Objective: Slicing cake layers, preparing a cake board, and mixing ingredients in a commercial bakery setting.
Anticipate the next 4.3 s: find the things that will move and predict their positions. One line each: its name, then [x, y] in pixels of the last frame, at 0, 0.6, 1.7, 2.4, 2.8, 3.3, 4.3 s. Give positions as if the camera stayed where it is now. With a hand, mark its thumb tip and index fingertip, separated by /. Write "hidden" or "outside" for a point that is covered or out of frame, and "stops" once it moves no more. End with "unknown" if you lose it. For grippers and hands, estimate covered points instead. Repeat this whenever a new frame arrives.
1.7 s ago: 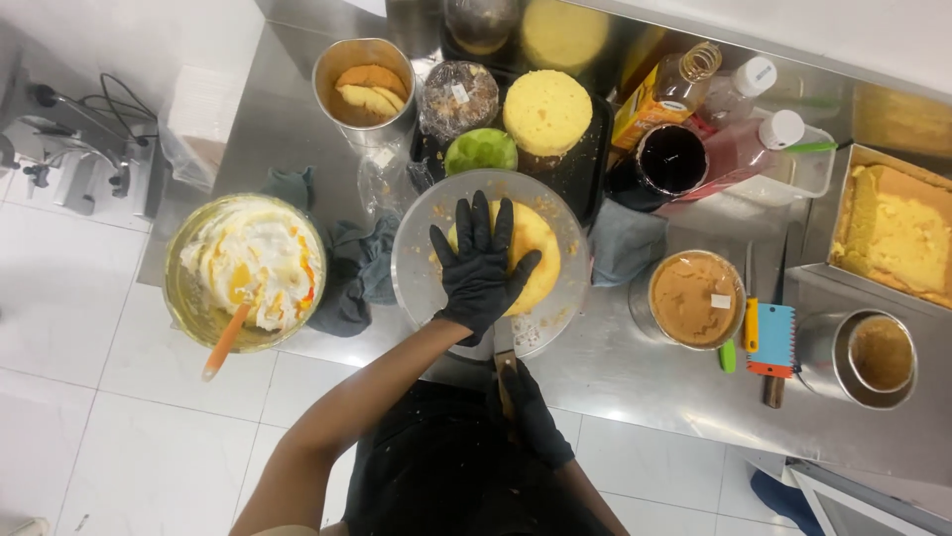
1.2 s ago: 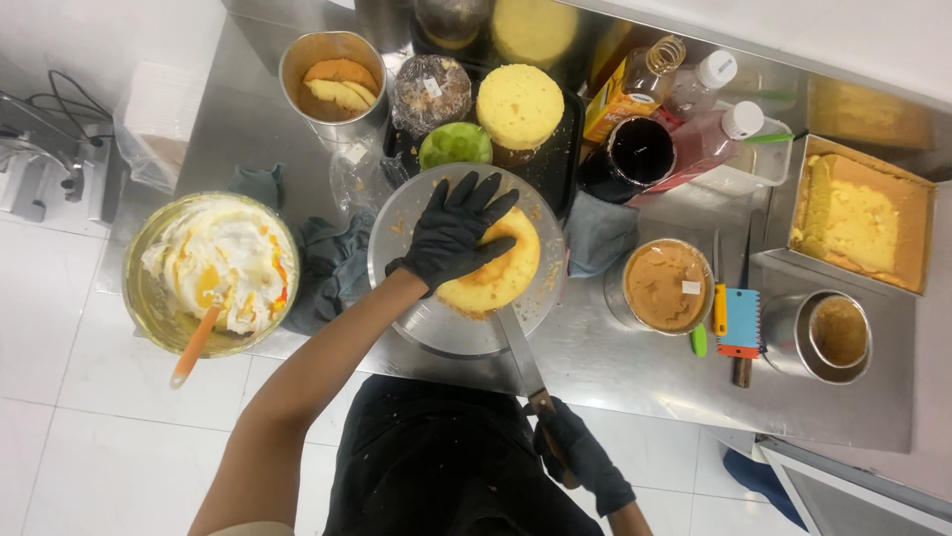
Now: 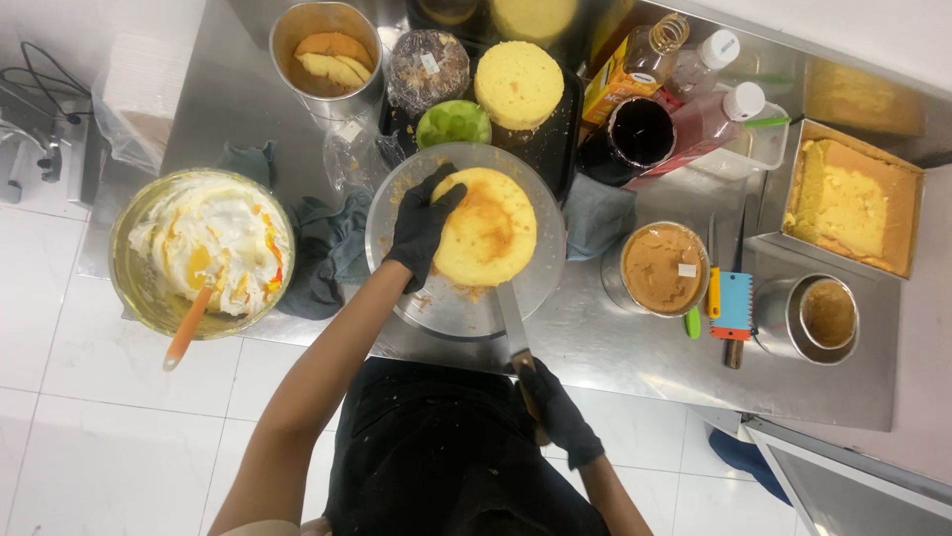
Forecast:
long serrated knife with wooden handle: [515, 331] [491, 314] [621, 337] [544, 343] [587, 330] [566, 291] [518, 324]
round sponge layer with browned top: [482, 226] [482, 230] [520, 80] [516, 110] stops
round pale yellow sponge layer: hidden hidden [458, 234] [472, 242] [513, 94] [517, 70] [517, 70]
left hand: [465, 198]/[455, 171] [425, 231]/[412, 209] [491, 81]/[490, 94] [453, 218]/[448, 205] [484, 81]/[494, 90] [405, 253]/[367, 228] [382, 300]/[423, 293]
right hand: [525, 369]/[509, 367] [505, 346]/[492, 340] [636, 398]/[606, 392] [561, 408]/[548, 383] [587, 375]/[566, 363] [583, 331]/[561, 328] [536, 373]/[523, 366]

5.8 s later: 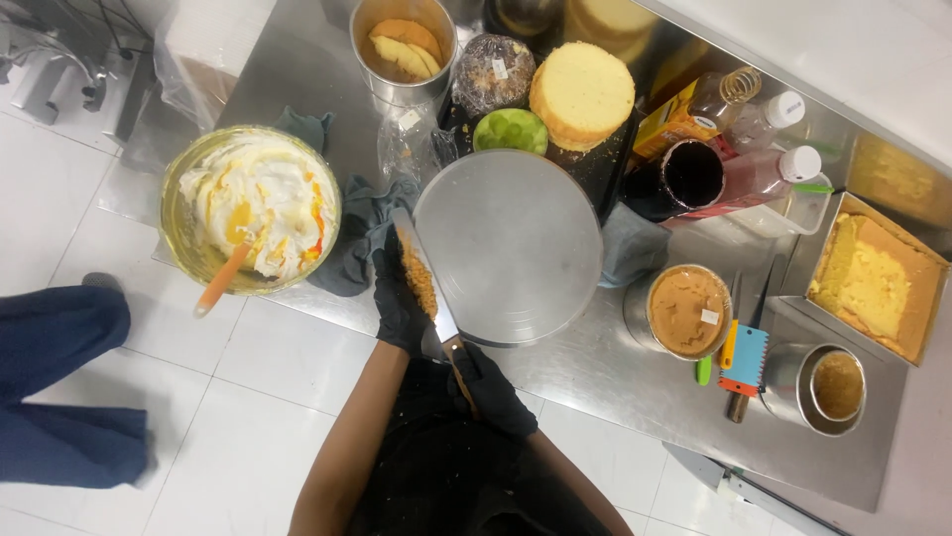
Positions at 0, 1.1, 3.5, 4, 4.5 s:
long serrated knife with wooden handle: [440, 316] [441, 121] hidden [570, 241] [570, 241]
left hand: [379, 253]/[399, 230] [397, 18]/[419, 10] unknown
right hand: [459, 356]/[460, 345] [445, 161]/[459, 124] unknown

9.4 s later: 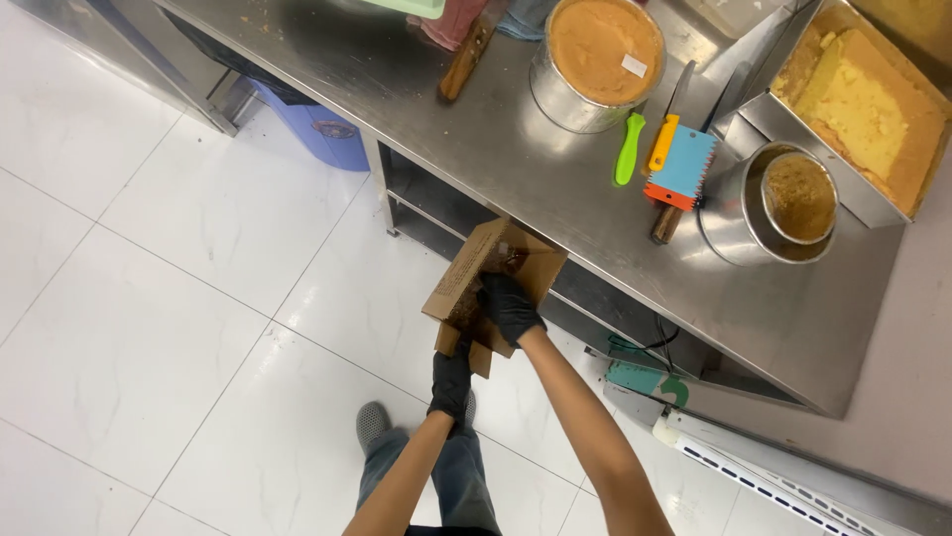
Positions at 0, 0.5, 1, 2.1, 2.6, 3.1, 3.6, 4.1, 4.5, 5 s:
square cream and mint cake board: [409, 6] [409, 6] [409, 6] [409, 6] [409, 6] [409, 6] outside outside outside outside
small brown cardboard box: [494, 287] [503, 288] [510, 252] [510, 252] [510, 252] hidden hidden hidden hidden hidden
small clear plastic piece: hidden [501, 280] [534, 296] outside [10, 170] outside outside outside outside outside
left hand: [465, 338]/[465, 335] [474, 328]/[476, 324] [505, 291]/[513, 286] [55, 460]/[56, 434] [60, 208]/[74, 182] outside outside outside outside outside
right hand: [484, 286]/[481, 279] [506, 274]/[498, 267] [547, 290]/[539, 285] [67, 436]/[35, 412] [283, 193]/[272, 193] [502, 121]/[508, 104] [419, 44]/[448, 51] outside outside outside

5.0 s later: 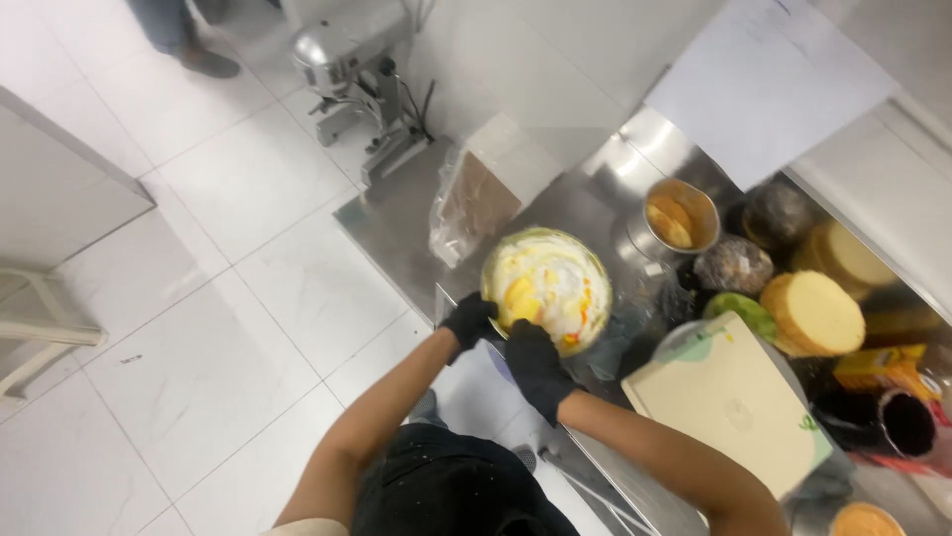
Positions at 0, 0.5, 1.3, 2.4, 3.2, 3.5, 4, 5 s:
metal mixing bowl of cream: [546, 292] [402, 327] outside outside outside outside outside outside
spatula with orange handle: [522, 325] [424, 320] outside outside outside outside outside outside
left hand: [496, 308]/[502, 298] [385, 377]/[384, 361] outside outside outside outside outside outside
right hand: [519, 336]/[521, 335] [446, 321]/[432, 308] outside outside outside outside outside outside

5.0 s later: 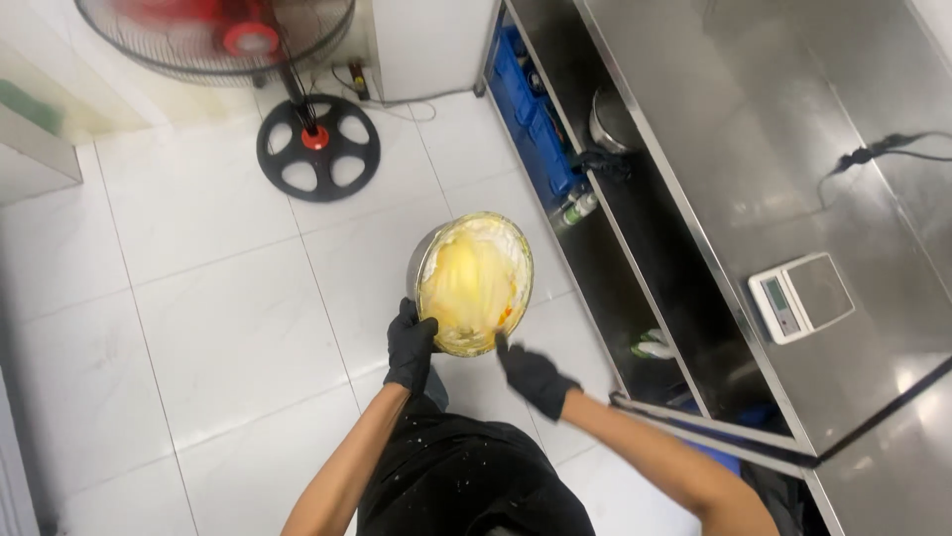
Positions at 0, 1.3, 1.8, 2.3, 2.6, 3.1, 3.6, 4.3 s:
metal mixing bowl of cream: [472, 284] [441, 221] [329, 279] [283, 275] [337, 282] [383, 352] [336, 370] [263, 421]
spatula with orange handle: [497, 337] [491, 178] [340, 245] [340, 265] [353, 252] [420, 302] [399, 350] [175, 482]
left hand: [433, 325]/[434, 311] [441, 279]/[429, 267] [343, 340]/[327, 328] [326, 334]/[308, 327] [398, 324]/[372, 328] [442, 366]/[419, 376] [390, 396]/[372, 399] [287, 477]/[269, 469]
right hand: [531, 308]/[514, 275] [498, 189]/[493, 186] [375, 251]/[345, 249] [352, 231]/[316, 245] [387, 227]/[358, 249] [409, 268]/[400, 303] [390, 334]/[397, 328] [170, 441]/[154, 493]

